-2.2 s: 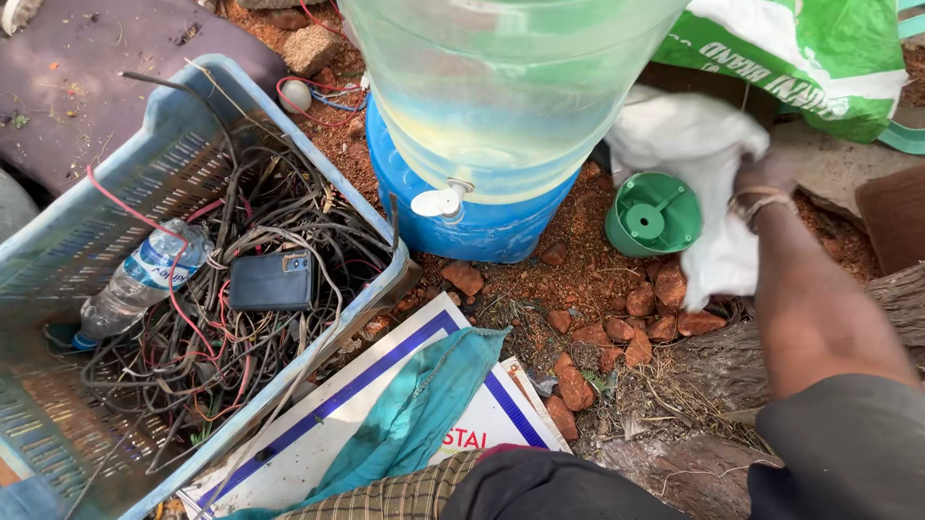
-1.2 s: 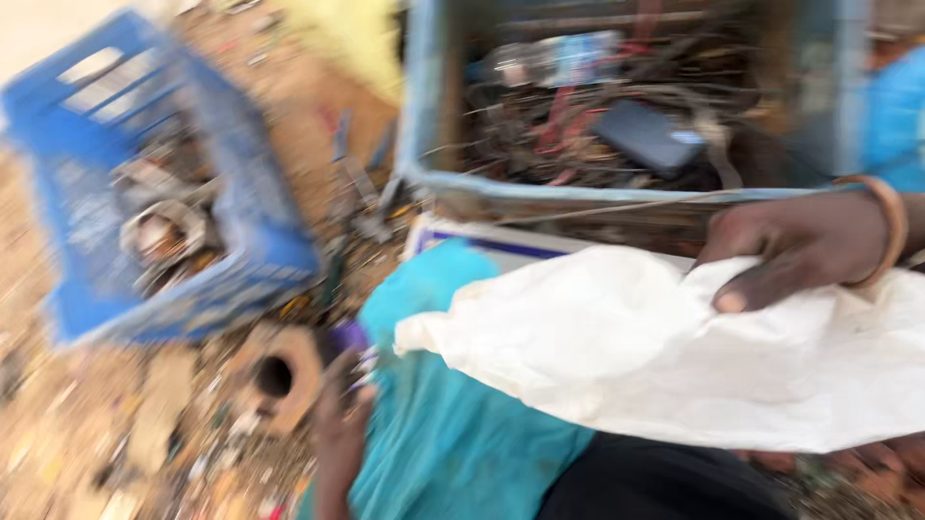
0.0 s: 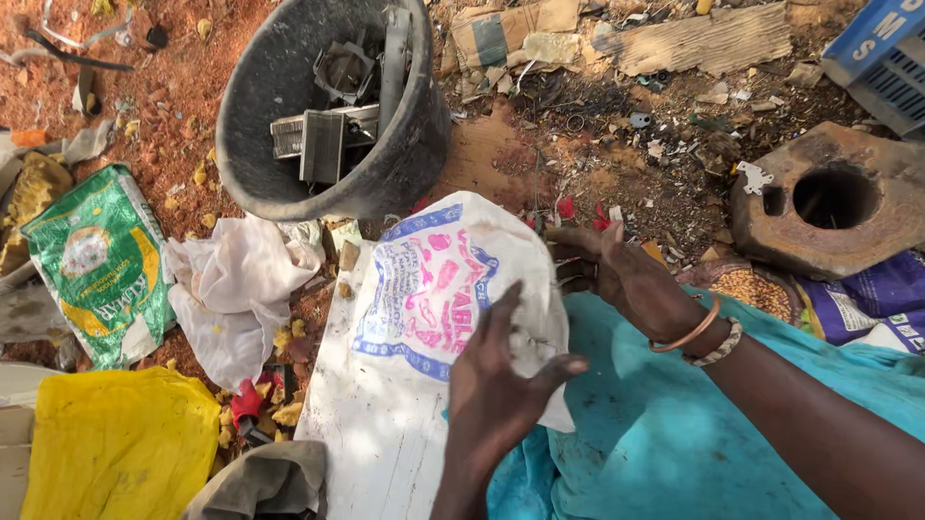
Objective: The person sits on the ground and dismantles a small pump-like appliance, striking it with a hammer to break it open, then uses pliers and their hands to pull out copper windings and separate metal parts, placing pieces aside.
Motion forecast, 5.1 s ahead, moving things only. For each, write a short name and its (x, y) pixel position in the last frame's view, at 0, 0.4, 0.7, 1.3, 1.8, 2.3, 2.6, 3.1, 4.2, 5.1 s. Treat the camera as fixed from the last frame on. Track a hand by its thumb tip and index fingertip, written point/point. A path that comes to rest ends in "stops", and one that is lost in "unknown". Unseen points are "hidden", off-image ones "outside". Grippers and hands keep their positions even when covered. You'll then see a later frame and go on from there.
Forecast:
white printed woven sack: (455, 296) (472, 307) (496, 313) (546, 358) (559, 348) (483, 316) (510, 284) (558, 299) (551, 307) (417, 349)
left hand: (565, 374)/(506, 302) (545, 330)/(525, 311) (457, 342)/(452, 321) (509, 419)/(526, 362) (431, 393)/(445, 368) (421, 347)/(424, 295) (511, 362)/(497, 342) (544, 366)/(491, 306) (487, 351)/(481, 297) (386, 358)/(345, 368)
right hand: (607, 236)/(553, 239) (550, 311)/(542, 299) (585, 251)/(558, 253) (610, 308)/(580, 298) (628, 306)/(580, 287) (558, 394)/(536, 340) (560, 341)/(552, 323) (621, 226)/(608, 220) (620, 209)/(624, 208) (533, 414)/(526, 390)

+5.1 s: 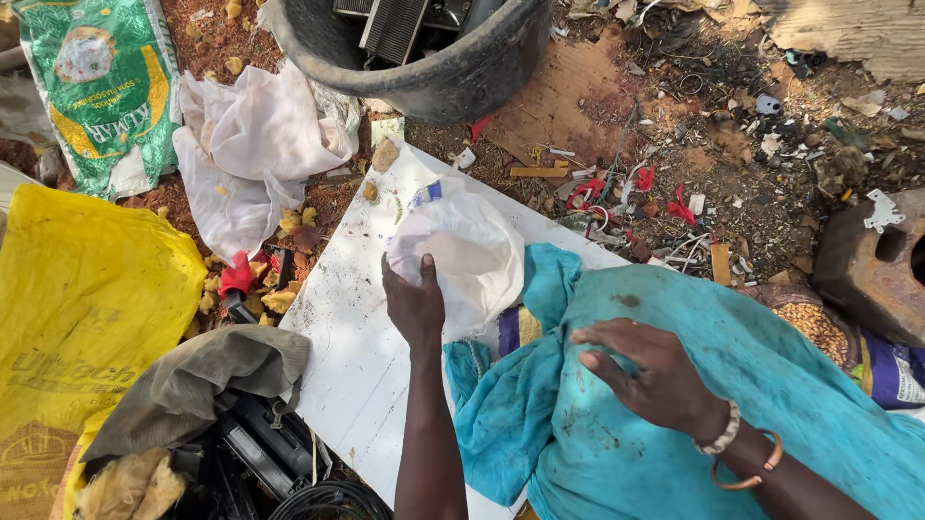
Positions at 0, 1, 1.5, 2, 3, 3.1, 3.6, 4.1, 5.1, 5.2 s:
copper coil assembly with white plastic frame: hidden outside outside outside outside outside outside outside (899, 316) (899, 316)
small flat whitish plate fragment: (883, 211) (883, 211) (883, 211) (883, 211) (848, 235) (851, 232) (793, 227) hidden hidden hidden
left hand: (423, 258)/(377, 255) (830, 301)/(832, 268) (798, 262)/(792, 240) (832, 244)/(822, 208) (819, 235)/(820, 217) (820, 236)/(822, 219) (759, 224)/(764, 217) (766, 253)/(755, 246) (834, 236)/(816, 213) (899, 273)/(880, 231)
right hand: (582, 362)/(579, 336) outside outside outside outside outside outside outside outside outside

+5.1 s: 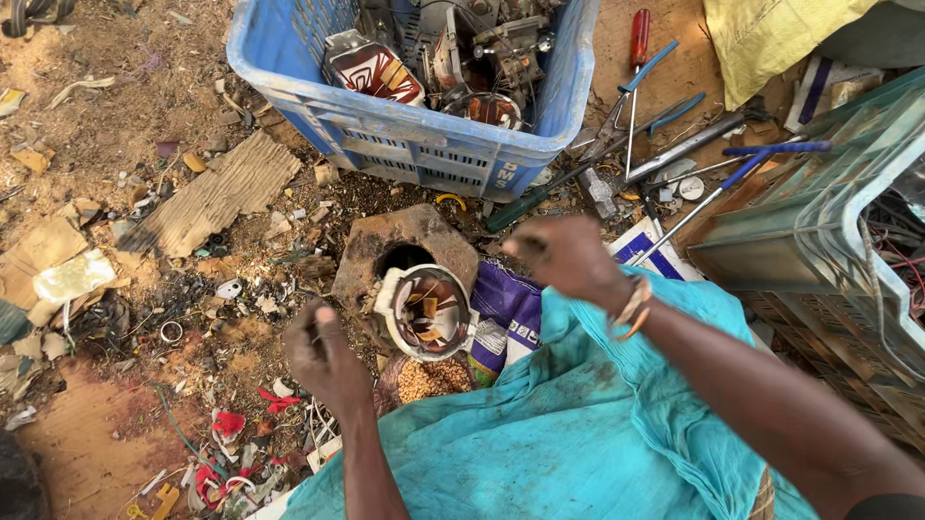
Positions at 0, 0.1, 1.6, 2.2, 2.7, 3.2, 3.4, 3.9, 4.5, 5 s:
copper coil assembly with white plastic frame: (428, 311) (428, 311) (417, 271) (386, 289) (403, 310) (387, 302) (394, 298) (397, 294) stops
steel hammer: (646, 169) (646, 169) (628, 320) (514, 337) (512, 335) (549, 315) (524, 309) (523, 280) (510, 259) (484, 256)
left hand: (344, 315)/(327, 304) (384, 304)/(354, 286) (434, 312)/(372, 269) (412, 333)/(310, 286) (418, 346)/(332, 298) (411, 339)/(332, 303) (416, 336)/(339, 299) (416, 333)/(344, 294) (422, 330)/(343, 291) (422, 334)/(350, 300)
right hand: (514, 249)/(519, 246) (556, 214)/(560, 209) (591, 326)/(596, 321) (513, 342)/(507, 341) (512, 365)/(517, 363) (573, 388)/(560, 371) (524, 387)/(540, 361) (532, 390)/(547, 348) (509, 367)/(543, 325) (516, 373)/(553, 339)

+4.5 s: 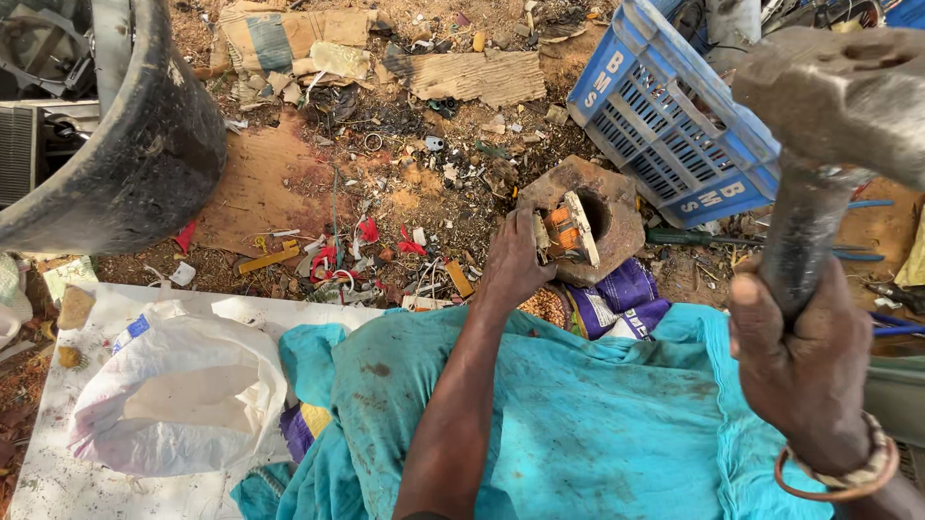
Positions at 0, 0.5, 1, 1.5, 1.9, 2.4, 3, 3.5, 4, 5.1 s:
copper coil assembly with white plastic frame: (567, 231) (560, 234) (562, 236) (560, 237) (557, 239) (554, 234) (560, 239) (553, 249) stops
steel hammer: (809, 209) (787, 198) (794, 184) (666, 250) (629, 260) (631, 254) (651, 248) (602, 266) (607, 282) (619, 283)
left hand: (554, 271)/(524, 200) (553, 274)/(521, 211) (552, 271)/(520, 211) (553, 273)/(521, 210) (543, 280)/(517, 214) (543, 275)/(515, 211) (540, 284)/(517, 211) (540, 286)/(522, 214) (544, 290)/(525, 219) (543, 295)/(533, 219)
right hand: (737, 286)/(756, 286) (741, 292)/(757, 300) (757, 281)/(762, 302) (674, 313)/(699, 336) (632, 297)/(655, 309) (621, 295)/(647, 309) (635, 296)/(657, 322) (598, 303)/(623, 325) (610, 311)/(635, 324) (613, 318)/(630, 338)

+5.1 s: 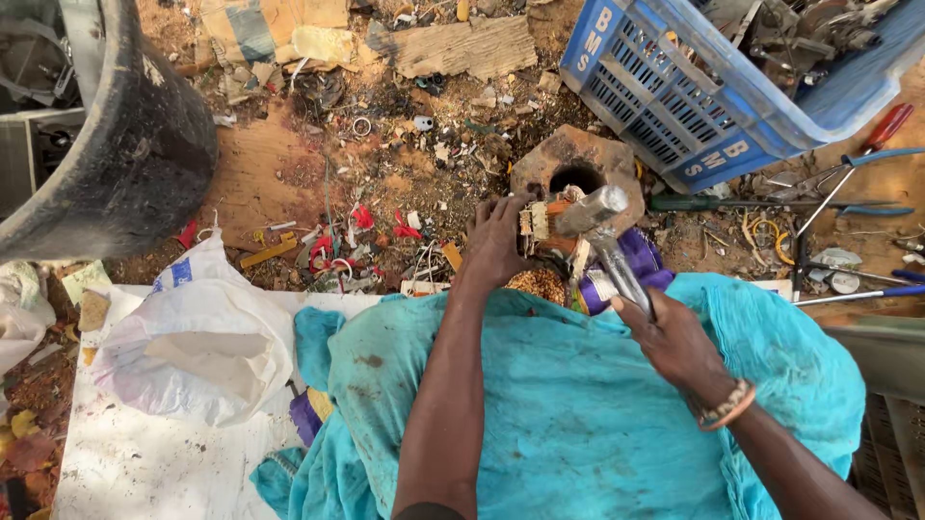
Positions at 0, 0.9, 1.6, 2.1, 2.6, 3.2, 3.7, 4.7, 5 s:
copper coil assembly with white plastic frame: (554, 231) (564, 186) (573, 202) (497, 219) (480, 242) (516, 259) (575, 340) (538, 214) (563, 210)
steel hammer: (613, 260) (630, 272) (630, 272) (630, 272) (630, 272) (630, 272) (630, 272) (630, 272) (620, 280)
white plastic rim piece: hidden (556, 213) (537, 163) (394, 155) (400, 152) (417, 148) (388, 145) hidden hidden
left hand: (539, 275)/(525, 198) (510, 201)/(531, 195) (538, 196)/(533, 180) (400, 181)/(427, 181) (399, 177)/(427, 180) (404, 183)/(433, 190) (386, 160)/(406, 166) (513, 189)/(516, 181) (580, 234)/(580, 195)
right hand: (606, 297)/(626, 317) (637, 233)/(608, 214) (619, 220)/(603, 212) (545, 254)/(547, 236) (542, 289)/(566, 261) (529, 271)/(537, 217) (582, 339)/(573, 272) (596, 240)/(626, 209) (612, 292)/(611, 291)

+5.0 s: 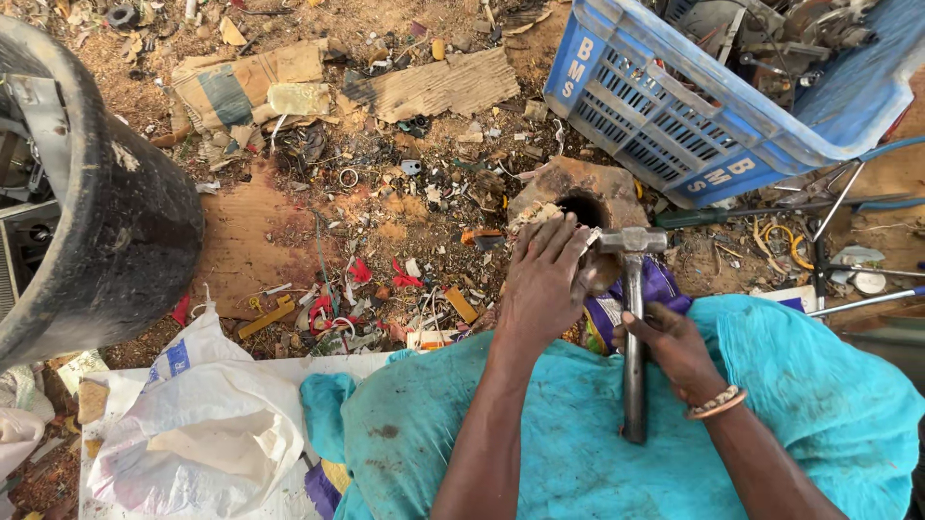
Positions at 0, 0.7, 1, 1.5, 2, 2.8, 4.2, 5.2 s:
copper coil assembly with white plastic frame: (567, 246) (557, 229) (575, 243) (572, 241) (574, 247) (589, 250) (616, 241) (595, 237)
steel hammer: (633, 303) (741, 293) (682, 284) (879, 269) (683, 288) (878, 277) (686, 359) (630, 374)
left hand: (588, 269)/(583, 229) (556, 277)/(542, 196) (570, 280)/(566, 211) (558, 276)/(533, 197) (559, 279)/(540, 208) (557, 288)/(549, 219) (607, 300)/(604, 219) (606, 297)/(595, 227)
right hand: (627, 317)/(625, 314) (695, 348)/(751, 283) (648, 333)/(702, 269) (814, 311)/(837, 271) (663, 349)/(697, 284) (789, 313)/(834, 269) (672, 355)/(665, 351) (616, 255)/(621, 235)

